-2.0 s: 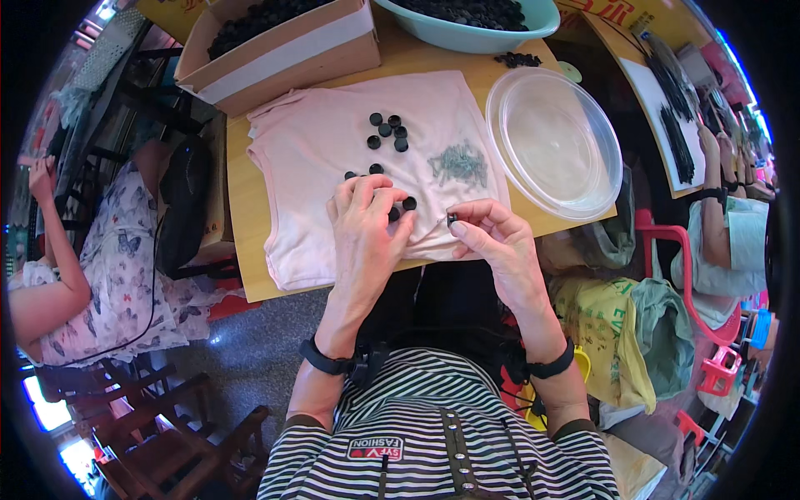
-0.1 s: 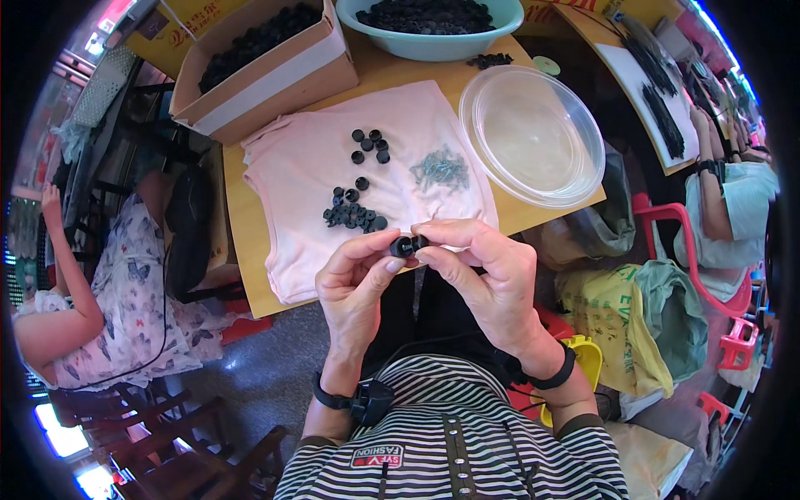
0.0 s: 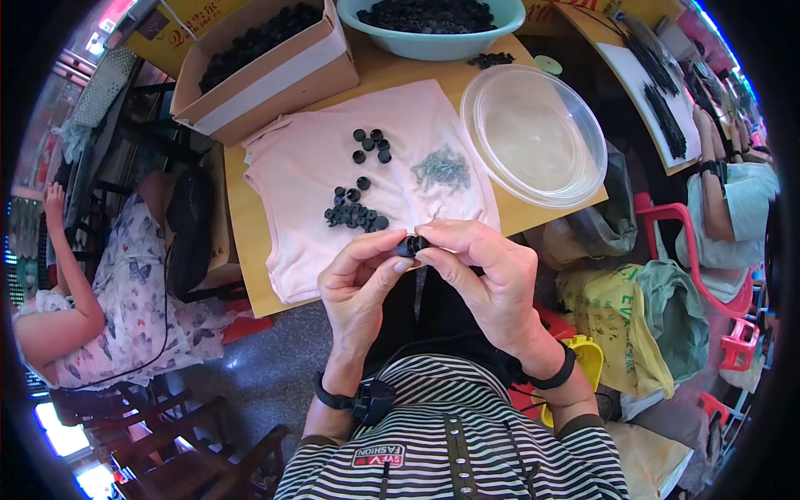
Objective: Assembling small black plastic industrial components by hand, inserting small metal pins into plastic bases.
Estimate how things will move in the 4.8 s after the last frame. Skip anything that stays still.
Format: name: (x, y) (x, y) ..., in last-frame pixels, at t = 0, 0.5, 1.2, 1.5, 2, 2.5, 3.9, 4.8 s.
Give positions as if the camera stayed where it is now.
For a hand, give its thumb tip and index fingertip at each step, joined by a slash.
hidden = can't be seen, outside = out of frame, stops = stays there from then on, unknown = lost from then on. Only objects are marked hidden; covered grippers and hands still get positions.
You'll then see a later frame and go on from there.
small black plastic base: (420, 242) (418, 244) (420, 236) (414, 233) (430, 163) hidden hidden hidden
round black plastic cap: (406, 247) (411, 249) (417, 243) (414, 237) (429, 165) hidden hidden hidden
left hand: (403, 265)/(394, 233) (404, 263)/(401, 236) (414, 259)/(408, 239) (414, 251)/(405, 236) (372, 218)/(371, 208) (349, 207)/(345, 204) (378, 243)/(380, 238) (332, 235)/(331, 228)
right hand: (428, 260)/(433, 236) (435, 258)/(426, 230) (426, 258)/(421, 222) (421, 247)/(418, 221) (440, 176)/(445, 165) (421, 33)/(436, 7) (394, 237)/(391, 223) (359, 208)/(347, 196)

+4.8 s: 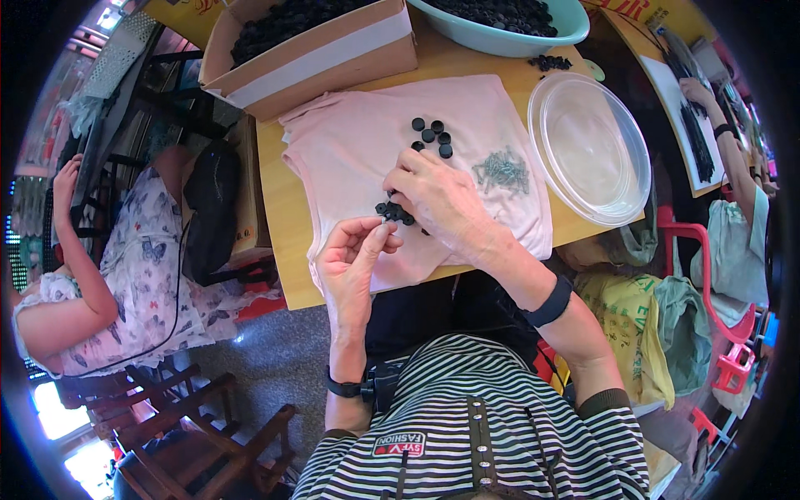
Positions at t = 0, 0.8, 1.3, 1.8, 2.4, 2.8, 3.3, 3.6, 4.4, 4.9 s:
small black plastic base: hidden (455, 223) (458, 232) (461, 226) (470, 204) (482, 208) (494, 215) (496, 217) (478, 229) (470, 231)
round black plastic cap: (410, 190) (410, 190) (410, 190) (410, 190) (409, 192) (458, 209) (465, 224) (468, 232) (460, 235) (457, 232)
left hand: (382, 228)/(379, 220) (439, 240)/(439, 222) (445, 247)/(448, 232) (448, 234)/(448, 211) (422, 196)/(415, 177) (456, 227)/(451, 196) (458, 242)/(453, 210) (459, 250)/(453, 220) (451, 253)/(444, 223) (447, 250)/(445, 224)
right hand: (407, 200)/(396, 187) (467, 229)/(453, 210) (468, 240)/(453, 220) (472, 233)/(462, 216) (477, 215)/(469, 200) (493, 216)/(481, 197) (515, 217)/(492, 200) (514, 225)/(495, 202) (480, 245)/(488, 226) (477, 251)/(483, 223)

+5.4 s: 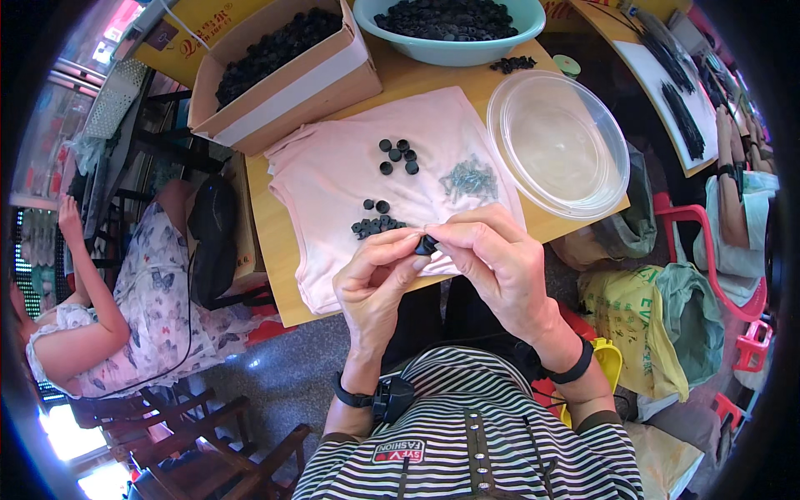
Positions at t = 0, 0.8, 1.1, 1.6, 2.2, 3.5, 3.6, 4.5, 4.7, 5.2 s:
small black plastic base: (429, 242) (436, 235) (440, 225) hidden hidden hidden hidden hidden hidden hidden
round black plastic cap: (424, 246) (434, 238) (436, 225) hidden hidden hidden hidden hidden hidden hidden
left hand: (420, 263)/(412, 241) (433, 253)/(426, 241) (428, 242)/(422, 225) (370, 217)/(364, 207) (393, 221)/(391, 201) (430, 189)/(428, 183) (432, 190)/(430, 183) (438, 233)/(429, 226) (435, 235)/(428, 229) (413, 230)/(409, 220)
right hand: (447, 248)/(438, 230) (444, 249)/(442, 226) (451, 235)/(446, 214) (465, 14)/outside (425, 212)/(416, 195) (466, 238)/(468, 226) (467, 237)/(469, 226) (473, 215)/(457, 207) (467, 221)/(456, 213) (463, 229)/(453, 217)

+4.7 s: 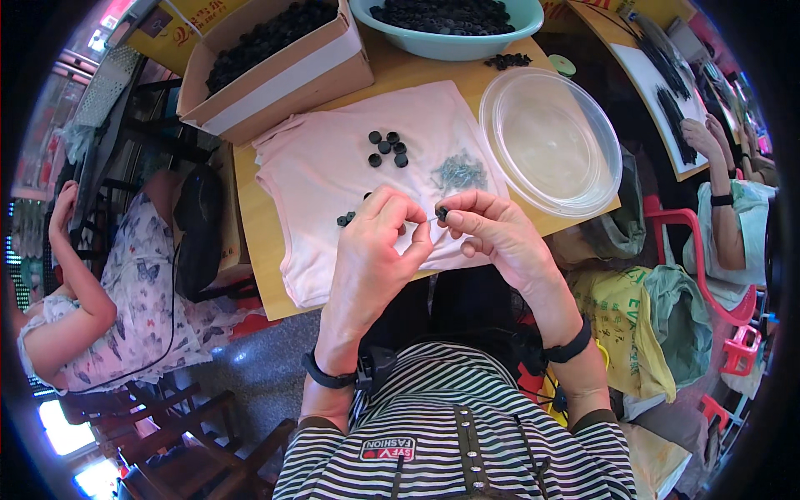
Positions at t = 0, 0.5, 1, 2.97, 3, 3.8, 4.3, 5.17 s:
small black plastic base: (442, 214) (439, 220) (440, 219) (426, 227) (426, 227) (425, 225) (430, 221) (435, 229)
round black plastic cap: hidden hidden (368, 200) (401, 229) (402, 229) (416, 227) (426, 225) (432, 229)
small metal pin: (431, 220) (429, 223) (434, 223) (414, 231) (414, 231) hidden hidden hidden
left hand: (422, 229)/(416, 222) (400, 223)/(396, 213) (372, 205)/(363, 196) (393, 240)/(388, 218) (392, 240)/(387, 218) (409, 244)/(401, 218) (421, 243)/(413, 221) (427, 245)/(418, 231)
right hand: (456, 215)/(445, 207) (451, 223)/(441, 211) (452, 226)/(442, 214) (440, 241)/(436, 217) (438, 242)/(434, 218) (444, 241)/(440, 215) (445, 230)/(443, 211) (442, 246)/(443, 221)

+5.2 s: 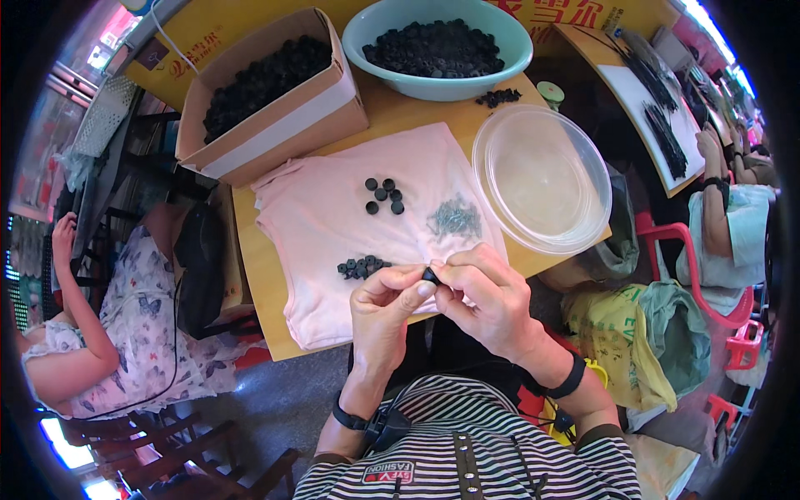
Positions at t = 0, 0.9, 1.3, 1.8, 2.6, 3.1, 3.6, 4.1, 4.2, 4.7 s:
small black plastic base: hidden hidden hidden hidden hidden (399, 281) hidden hidden hidden (445, 271)
round black plastic cap: hidden (398, 272) (398, 272) (398, 272) (414, 267) hidden hidden hidden hidden hidden
round black plastic cap: (398, 207) (398, 207) (406, 210) (414, 251) (399, 244) stops
left hand: (425, 289)/(417, 276) (387, 210)/(393, 186) (395, 230)/(397, 209) (348, 254)/(345, 240) (359, 272)/(356, 256) (353, 274)/(350, 261) (424, 234)/(426, 224) (422, 237)/(424, 231) (422, 239)/(424, 233) (414, 269)/(414, 256)
right hand: (439, 290)/(441, 268) (436, 149)/(443, 133) (412, 220)/(419, 202) (426, 261)/(427, 245) (422, 280)/(420, 264) (404, 290)/(411, 276) (450, 285)/(443, 266) (450, 292)/(436, 268) (451, 290)/(438, 269) (452, 279)/(445, 264)

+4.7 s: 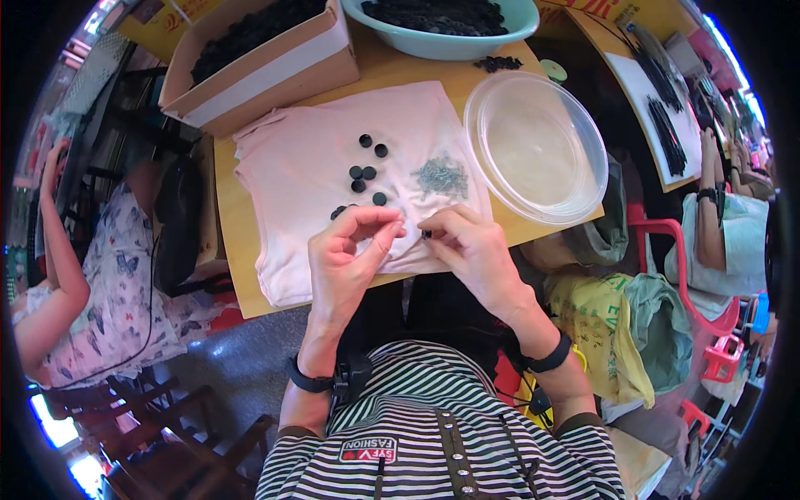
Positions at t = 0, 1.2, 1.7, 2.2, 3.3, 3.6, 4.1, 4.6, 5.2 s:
small black plastic base: (426, 234) (415, 253) (432, 230) (444, 235) (408, 253) (408, 245) (414, 235) (414, 233) (413, 224)
round black plastic cap: hidden (386, 225) (387, 225) (408, 246) (392, 252) (399, 246) (406, 240) (411, 238) (409, 227)
left hand: (394, 228)/(394, 215) (404, 267)/(400, 243) (386, 239)/(382, 217) (406, 264)/(396, 231) (384, 267)/(372, 238) (396, 264)/(385, 235) (403, 259)/(395, 232) (408, 256)/(399, 239) (406, 245)/(396, 231)
right hand: (433, 244)/(427, 226) (432, 253)/(418, 242) (443, 238)/(433, 221) (463, 240)/(444, 220) (417, 270)/(418, 240) (425, 262)/(418, 234) (427, 246)/(419, 221) (424, 247)/(419, 218) (423, 235)/(420, 209)

